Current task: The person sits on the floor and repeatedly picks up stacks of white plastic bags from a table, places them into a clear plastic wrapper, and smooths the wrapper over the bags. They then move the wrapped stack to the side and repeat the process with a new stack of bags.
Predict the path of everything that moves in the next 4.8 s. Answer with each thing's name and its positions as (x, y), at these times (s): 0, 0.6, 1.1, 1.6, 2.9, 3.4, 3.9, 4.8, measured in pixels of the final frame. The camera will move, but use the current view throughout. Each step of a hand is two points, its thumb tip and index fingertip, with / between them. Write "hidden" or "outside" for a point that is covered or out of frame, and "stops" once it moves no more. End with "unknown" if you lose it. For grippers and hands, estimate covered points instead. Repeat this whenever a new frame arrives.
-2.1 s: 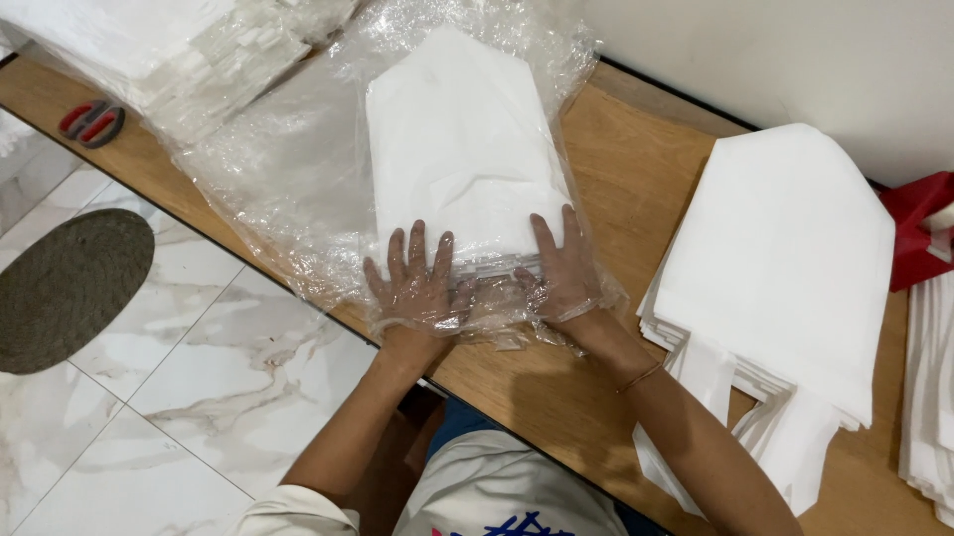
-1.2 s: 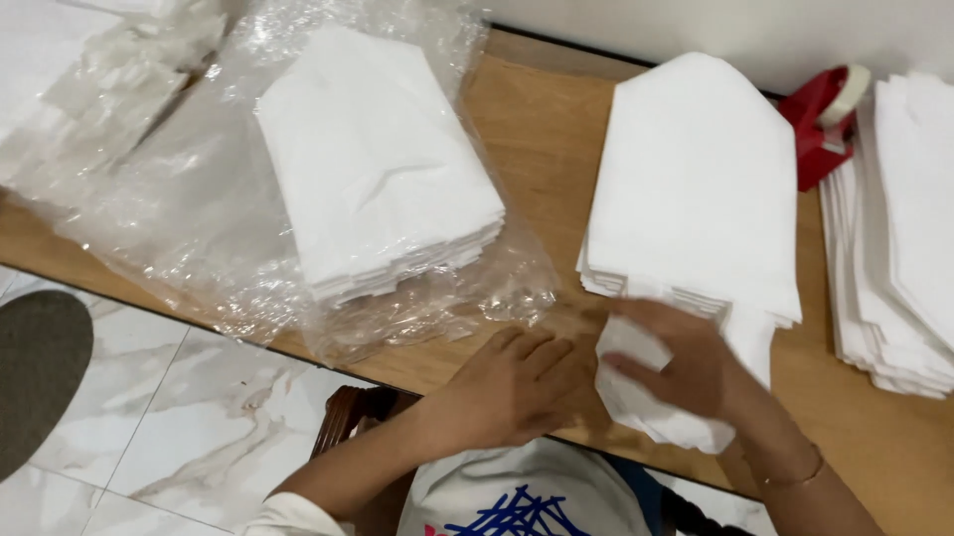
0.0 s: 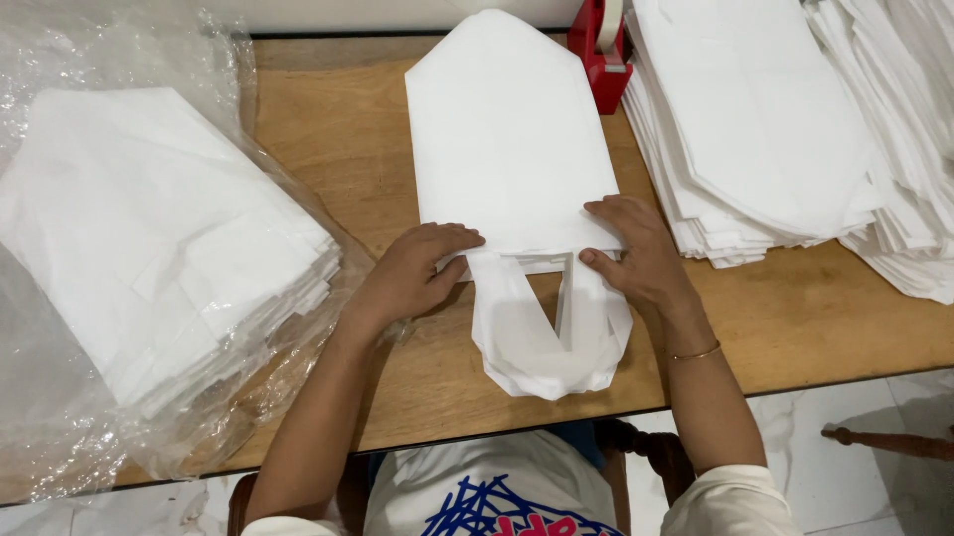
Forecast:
bunch of white bags: (511, 164) (516, 148) (521, 146) (528, 147) (559, 62) (532, 133) (499, 179) (493, 169)
left hand: (459, 262)/(481, 240) (464, 235)/(479, 215) (484, 254)/(469, 209) (493, 253)/(473, 229) (543, 194)/(497, 138) (537, 198)/(582, 157) (516, 251)/(557, 246) (531, 232)/(565, 169)
right hand: (578, 254)/(586, 209) (593, 232)/(608, 224) (603, 232)/(618, 232) (604, 236)/(621, 235) (663, 124)/(682, 106) (623, 160)/(649, 154) (662, 151)/(674, 148) (601, 214)/(616, 168)

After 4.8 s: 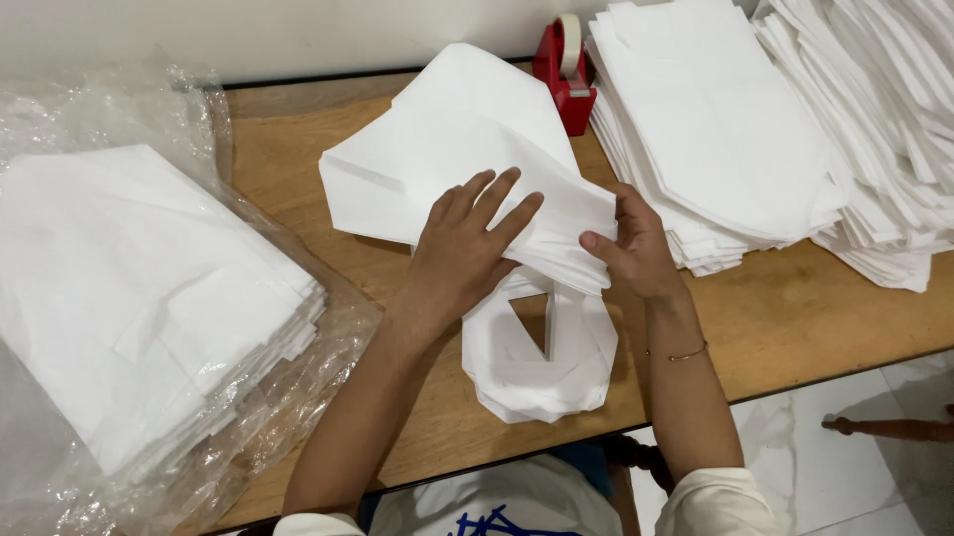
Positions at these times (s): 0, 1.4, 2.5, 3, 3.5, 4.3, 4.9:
bunch of white bags: (470, 201) (507, 222) (434, 201) (435, 249) (347, 414) (156, 319) (144, 365)
clear plastic wrapper: (164, 320) (164, 320) (164, 320) (164, 320) (140, 333) (90, 379) (131, 349)
left hand: (512, 259)/(539, 197) (453, 227)/(434, 188) (425, 213)/(430, 210) (380, 368)/(347, 337) (96, 324)/(112, 310) (173, 381)/(177, 377) (223, 439)/(215, 406)
right hand: (579, 236)/(589, 190) (621, 224)/(661, 203) (581, 257)/(580, 236) (530, 315)/(558, 306) (488, 464)/(483, 441) (211, 392)/(184, 335) (369, 449)/(288, 404)

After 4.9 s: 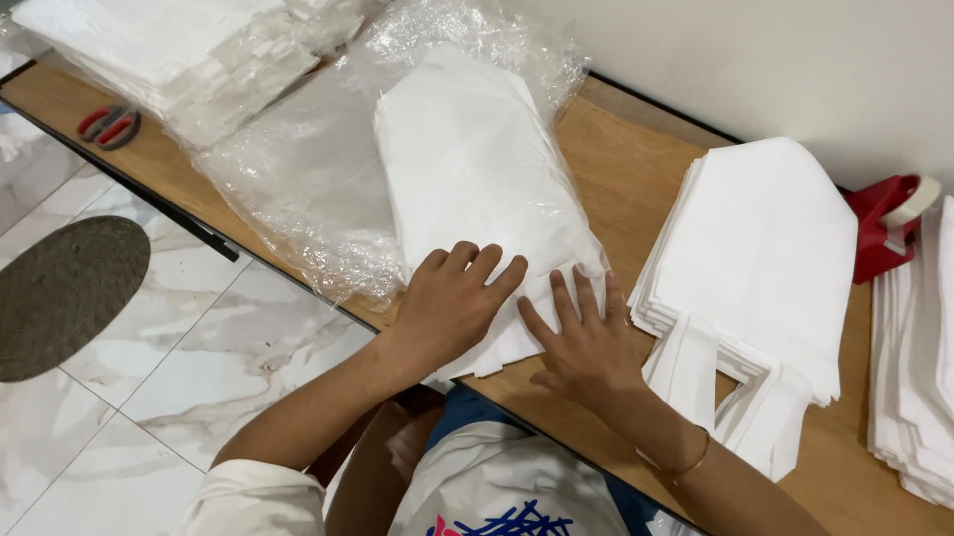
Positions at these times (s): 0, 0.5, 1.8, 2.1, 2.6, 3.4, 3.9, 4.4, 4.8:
bunch of white bags: (484, 208) (486, 195) (474, 165) (461, 159) (466, 159) (470, 171) stops
left hand: (495, 288)/(517, 263) (513, 300)/(518, 288) (376, 294)/(394, 275) (362, 275)/(369, 257) (461, 304)/(467, 293) (538, 372)/(542, 343) (739, 352)/(760, 297) (696, 346)/(711, 303) (689, 318)/(710, 315)
right hand: (536, 378)/(519, 302) (520, 323)/(515, 276) (481, 271)/(485, 219) (465, 275)/(464, 231) (470, 275)/(466, 236) (475, 376)/(473, 323) (836, 343)/(865, 314) (783, 371)/(814, 340) (804, 367)/(816, 341)

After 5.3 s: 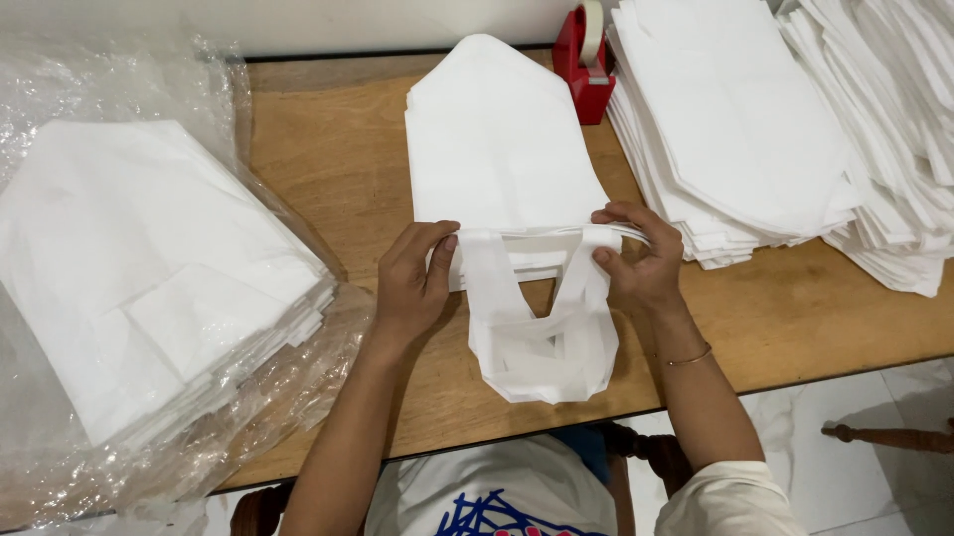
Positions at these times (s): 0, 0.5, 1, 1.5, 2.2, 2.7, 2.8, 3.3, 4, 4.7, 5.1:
bunch of white bags: (504, 167) (513, 175) (568, 170) (542, 194) (508, 134) (495, 184) (494, 184) (467, 172) (502, 209) (526, 201) (499, 189)
left hand: (447, 237)/(459, 223) (533, 257)/(491, 179) (509, 172)/(496, 143) (502, 188)/(508, 185) (530, 215)/(577, 176) (518, 266)/(567, 226) (516, 263)/(562, 215) (532, 235)/(562, 156) (500, 216)/(489, 177) (453, 187)/(462, 171) (462, 179)/(471, 169)
right hand: (591, 251)/(608, 209) (620, 204)/(636, 198) (668, 126)/(704, 114) (637, 208)/(614, 170) (590, 170)/(603, 155) (600, 168)/(610, 143) (602, 171)/(620, 129) (568, 293)/(568, 196) (613, 206)/(621, 179) (665, 190)/(689, 161) (631, 206)/(638, 186)

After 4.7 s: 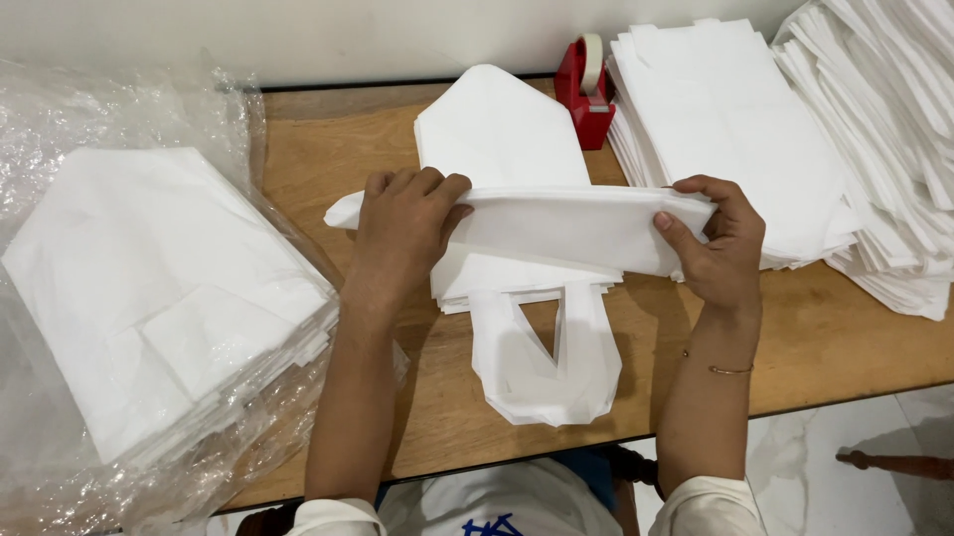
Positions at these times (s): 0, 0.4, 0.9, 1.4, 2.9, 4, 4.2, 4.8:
bunch of white bags: (529, 223) (503, 212) (495, 222) (462, 225) (203, 323) (201, 335) (183, 326) (171, 283)
clear plastic wrapper: (179, 313) (179, 313) (179, 313) (179, 313) (157, 331) (167, 316) (157, 320) (141, 334)
left hand: (458, 211)/(466, 196) (466, 204)/(475, 194) (454, 199)/(462, 192) (427, 314)/(400, 259) (209, 374)/(215, 363) (228, 431)/(241, 408) (229, 440)/(240, 417) (218, 464)/(228, 444)
right hand: (664, 214)/(686, 187) (630, 230)/(637, 211) (634, 263)/(623, 234) (562, 295)/(551, 268) (236, 407)/(265, 397) (349, 470)/(291, 430) (334, 451)/(291, 430) (291, 377)/(224, 347)

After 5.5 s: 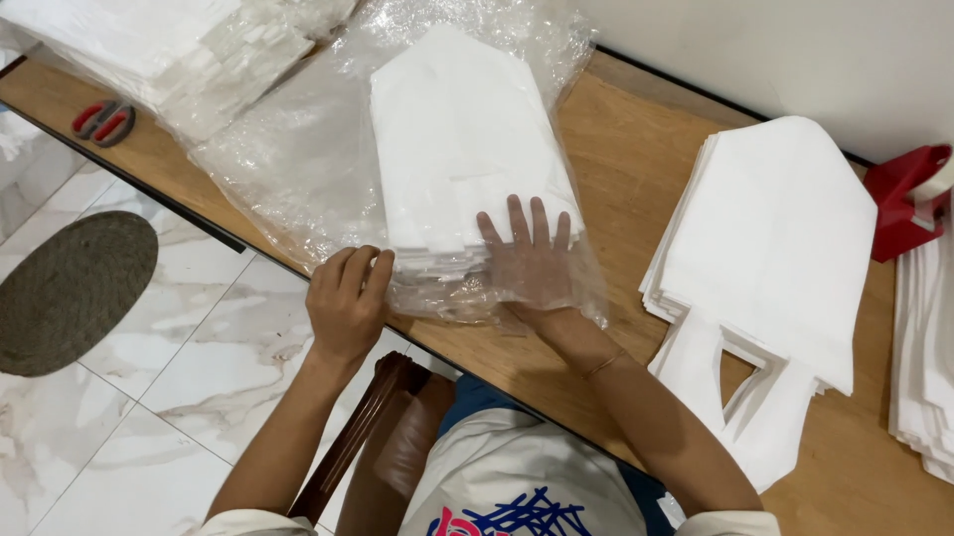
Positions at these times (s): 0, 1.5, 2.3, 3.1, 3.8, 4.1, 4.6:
bunch of white bags: (768, 261) (768, 261) (768, 261) (768, 261) (777, 261) (778, 257) (793, 243)
left hand: (360, 262)/(390, 252) (356, 283)/(358, 246) (438, 283)/(442, 277) (708, 361)/(722, 337) (693, 337)/(710, 298) (695, 302)/(710, 291) (717, 279)/(739, 273)
right hand: (480, 266)/(480, 216) (476, 301)/(459, 232) (448, 312)/(450, 319) (821, 332)/(857, 296) (796, 362)/(825, 323) (818, 370)/(843, 325) (818, 354)/(841, 348)

